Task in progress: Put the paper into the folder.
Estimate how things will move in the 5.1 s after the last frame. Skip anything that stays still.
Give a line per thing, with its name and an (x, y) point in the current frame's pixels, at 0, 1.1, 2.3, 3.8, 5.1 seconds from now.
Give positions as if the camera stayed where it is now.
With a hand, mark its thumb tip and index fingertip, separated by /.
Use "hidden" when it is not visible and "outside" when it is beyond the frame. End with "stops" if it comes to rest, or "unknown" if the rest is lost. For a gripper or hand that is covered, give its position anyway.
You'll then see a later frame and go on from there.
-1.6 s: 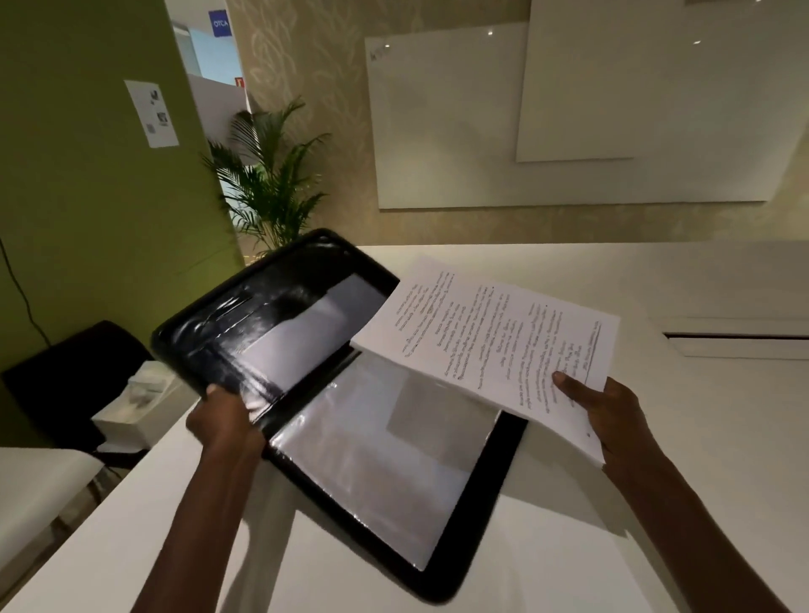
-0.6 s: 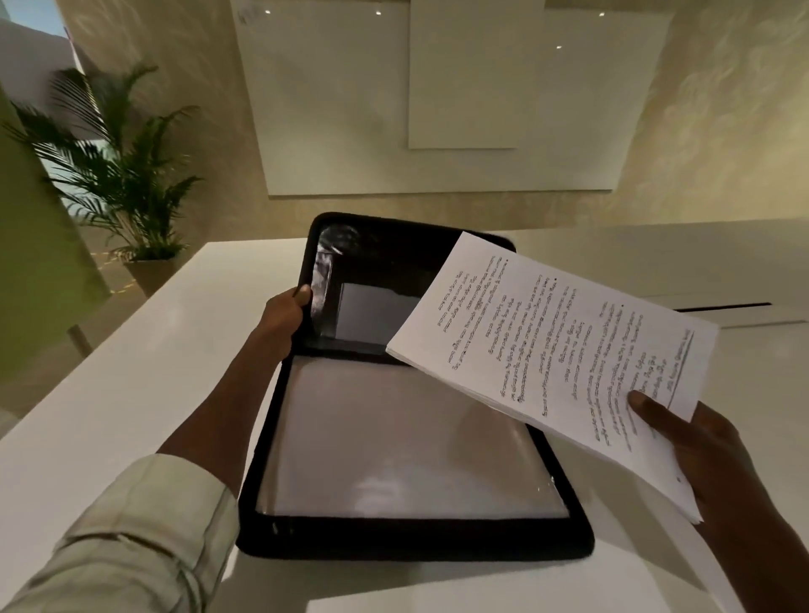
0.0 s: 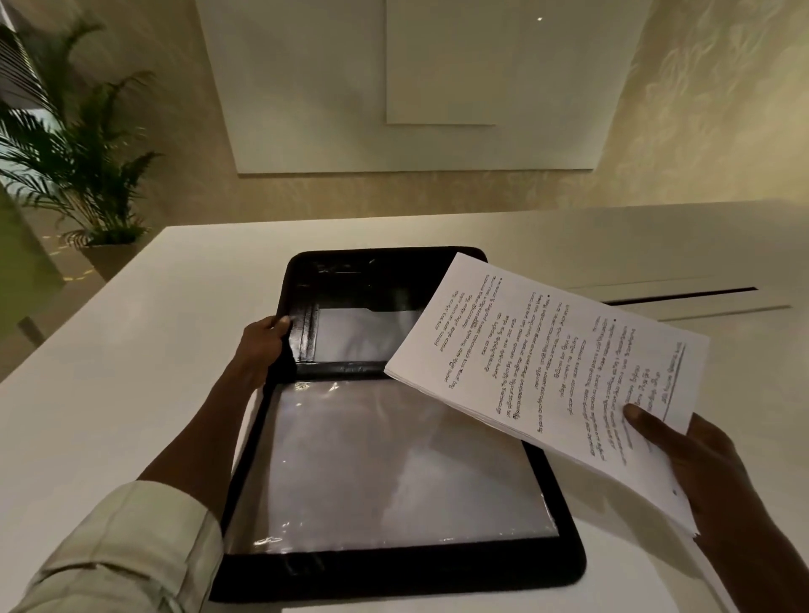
stack of handwritten white paper: (554, 377) (574, 372) (744, 411) (650, 454) (614, 464)
clear plastic sleeve: (392, 465) (389, 472) (396, 471) (365, 467) (413, 458)
left hand: (285, 318)/(293, 325) (535, 514)/(507, 480) (507, 450)/(502, 441) (502, 402)/(494, 406) (478, 351)/(477, 354)
right hand: (635, 420)/(627, 397) (656, 425)/(655, 401) (794, 447)/outside (706, 469)/(706, 444) (705, 477)/(692, 459)

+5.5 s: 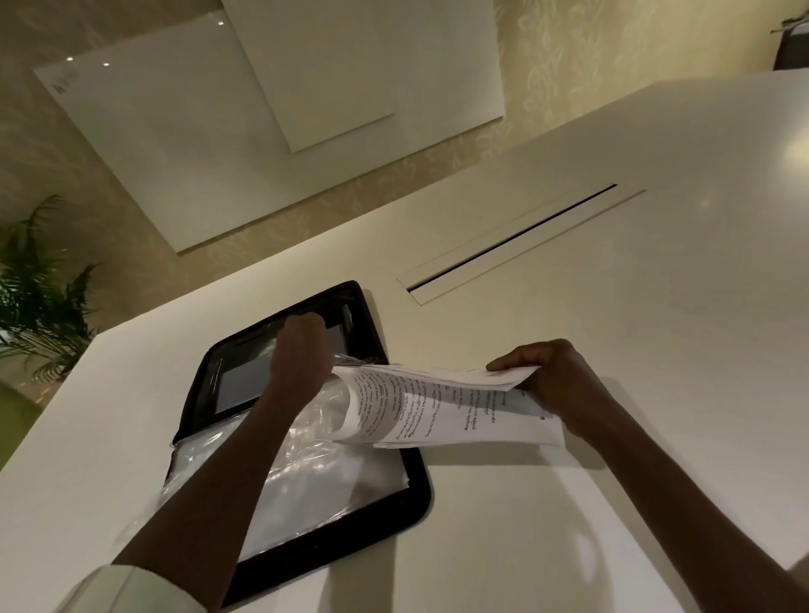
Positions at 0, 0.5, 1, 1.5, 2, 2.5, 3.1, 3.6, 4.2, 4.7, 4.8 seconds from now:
stack of handwritten white paper: (440, 408) (442, 381) (438, 381) (450, 386) (447, 390) (448, 393) (412, 403) (403, 409) (325, 442) (306, 454) (294, 461)
clear plastic sleeve: (303, 458) (252, 443) (253, 444) (260, 481) (260, 481) (262, 479) (261, 482) (260, 483) (265, 478) stops
left hand: (314, 344)/(320, 346) (361, 401)/(339, 380) (327, 441)/(324, 447) (363, 458)/(359, 482) (390, 437)/(360, 449) (378, 457)/(370, 454) (386, 451)/(372, 456) (380, 448)/(372, 453) (372, 443)/(370, 450) stops
right hand: (514, 381)/(492, 376) (490, 374)/(492, 367) (491, 379)/(492, 365) (506, 372)/(503, 358) (502, 379)/(498, 365) (499, 371)/(494, 359) (463, 371)/(459, 362) (494, 380)/(475, 375) (416, 396)/(414, 386) (405, 419)/(400, 420) (397, 420)/(391, 423)

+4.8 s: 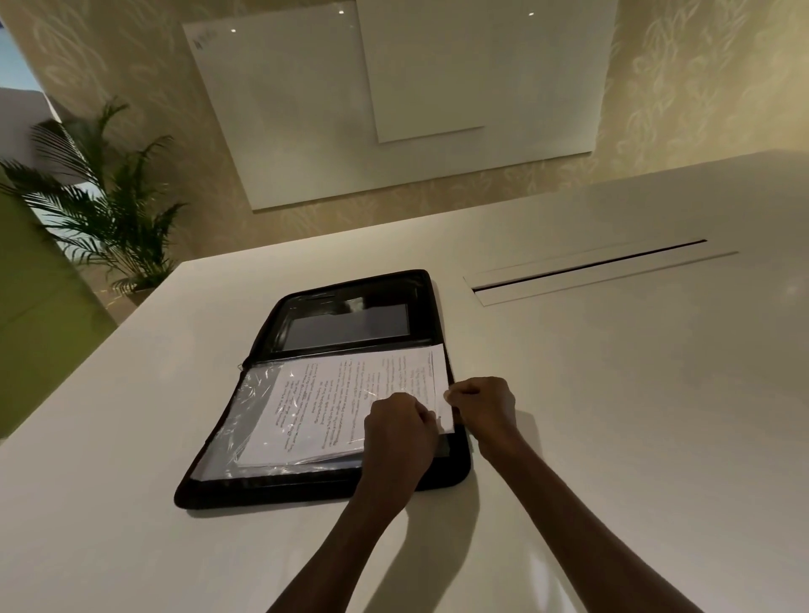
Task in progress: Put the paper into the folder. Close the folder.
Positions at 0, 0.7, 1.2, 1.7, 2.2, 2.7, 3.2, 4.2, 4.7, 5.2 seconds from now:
black zip folder with blue stripe: (338, 383) (338, 383) (338, 383) (338, 383) (338, 383) (338, 383) (333, 386) (355, 390) (357, 390) (353, 376)
stack of handwritten white paper: (346, 407) (322, 409) (317, 409) (319, 410) (319, 410) (319, 410) (312, 410) (331, 417) stops
clear plastic sleeve: (326, 413) (327, 412) (327, 412) (329, 413) (327, 413) (322, 411) (316, 411) (339, 417) stops
left hand: (429, 404)/(423, 410) (422, 392)/(420, 399) (421, 394)/(418, 399) (407, 393)/(398, 417) (379, 420)/(370, 421) (357, 421)/(346, 400) (341, 441)/(322, 400) (249, 318)/(249, 329) (252, 317)/(251, 337) (238, 299)/(245, 313)
right hand: (450, 396)/(446, 396) (442, 418)/(413, 411) (444, 423)/(411, 400) (430, 447)/(426, 449) (443, 447)/(449, 459) (450, 414)/(443, 418) (406, 443)/(429, 397) (424, 308)/(432, 314) (422, 299)/(425, 317) (415, 276)/(426, 296)

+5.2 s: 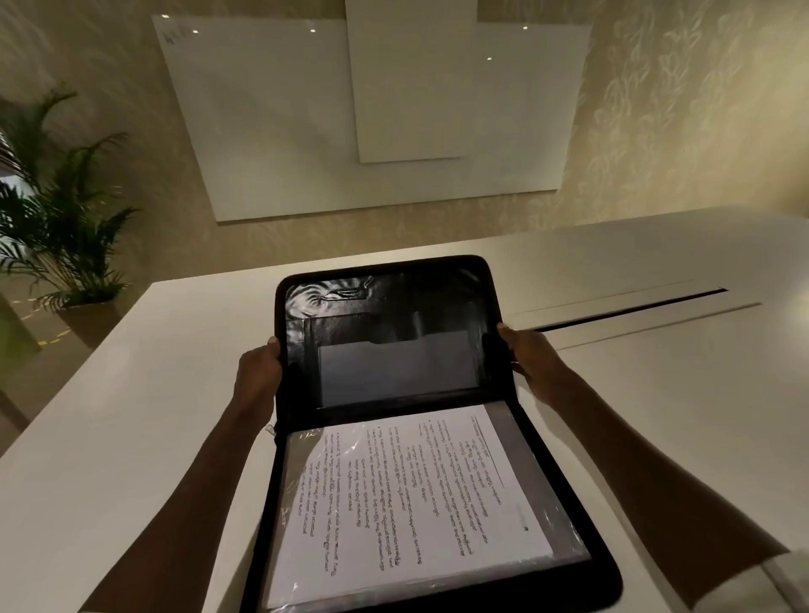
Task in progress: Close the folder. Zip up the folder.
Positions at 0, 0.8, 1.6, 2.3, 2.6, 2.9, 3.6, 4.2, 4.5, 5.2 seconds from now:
black zip folder with blue stripe: (404, 436) (408, 447) (428, 521) (423, 525) (426, 524) (426, 524) (423, 468) (432, 451) (436, 461) (423, 496)
left hand: (277, 346)/(288, 364) (217, 296)/(260, 305) (229, 441)/(239, 438) (293, 564)/(286, 537) (296, 568)/(279, 547) (295, 563)/(265, 550) (291, 550)/(269, 543) (273, 471)/(249, 466) (284, 427)/(280, 449) (334, 525)/(330, 524)
right hand: (495, 325)/(499, 346) (558, 277)/(527, 308) (607, 434)/(601, 438) (576, 551)/(577, 543) (572, 547)/(586, 531) (571, 539)/(604, 555) (460, 541)/(476, 503) (493, 456)/(498, 429) (536, 411)/(525, 401) (478, 424)/(493, 424)

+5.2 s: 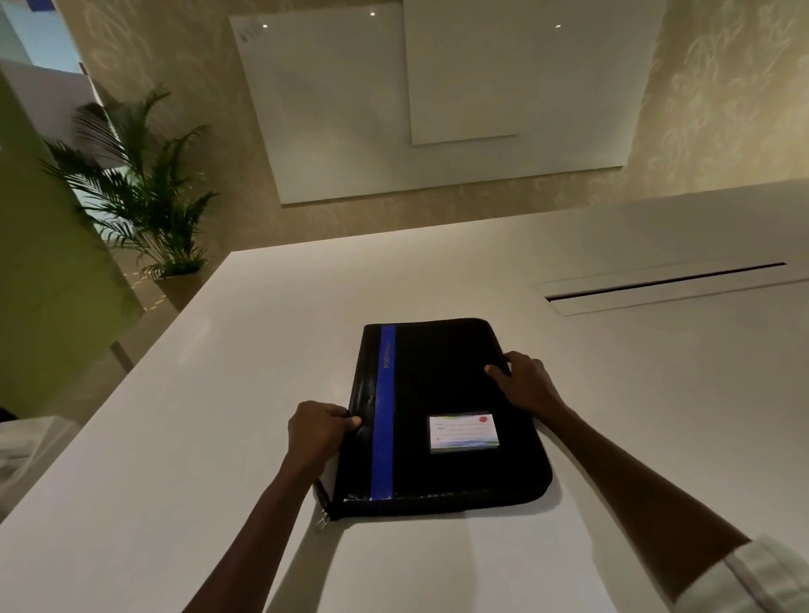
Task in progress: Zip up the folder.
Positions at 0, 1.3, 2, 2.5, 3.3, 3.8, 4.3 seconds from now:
black zip folder with blue stripe: (436, 415) (426, 419) (422, 424) (426, 419) (430, 416) stops
left hand: (363, 424)/(359, 420) (329, 504)/(333, 498) (317, 508)/(325, 511) (312, 500)/(320, 503) (382, 503)/(390, 468) (411, 507)/(412, 479) (469, 493)/(466, 465)
right hand: (489, 365)/(505, 368) (351, 513)/(379, 519) (341, 519)/(350, 552) (376, 509)/(384, 525) (409, 519)/(416, 531) (483, 508)/(496, 538) (507, 509)/(512, 524)

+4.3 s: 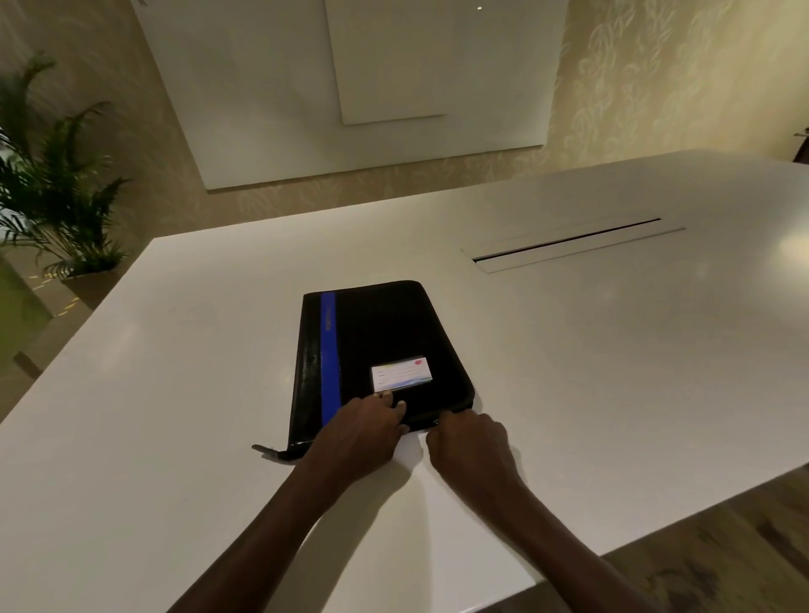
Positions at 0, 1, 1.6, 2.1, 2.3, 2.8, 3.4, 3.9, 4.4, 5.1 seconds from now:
left hand: (408, 420)/(406, 400) (444, 417)/(443, 400) (500, 384)/(459, 382) (478, 357)/(451, 366) (480, 357)/(453, 364) (462, 330)/(425, 324) (452, 324)/(423, 334) (447, 314)/(415, 310) (442, 308)/(411, 316) (421, 272)/(407, 282)
right hand: (440, 426)/(445, 438) (489, 381)/(508, 400) (471, 355)/(472, 361) (463, 341)/(470, 348) (460, 327)/(472, 335) (449, 325)/(454, 330) (445, 303)/(448, 310) (439, 296)/(439, 302) (437, 286)/(439, 293) (424, 280)/(419, 280)

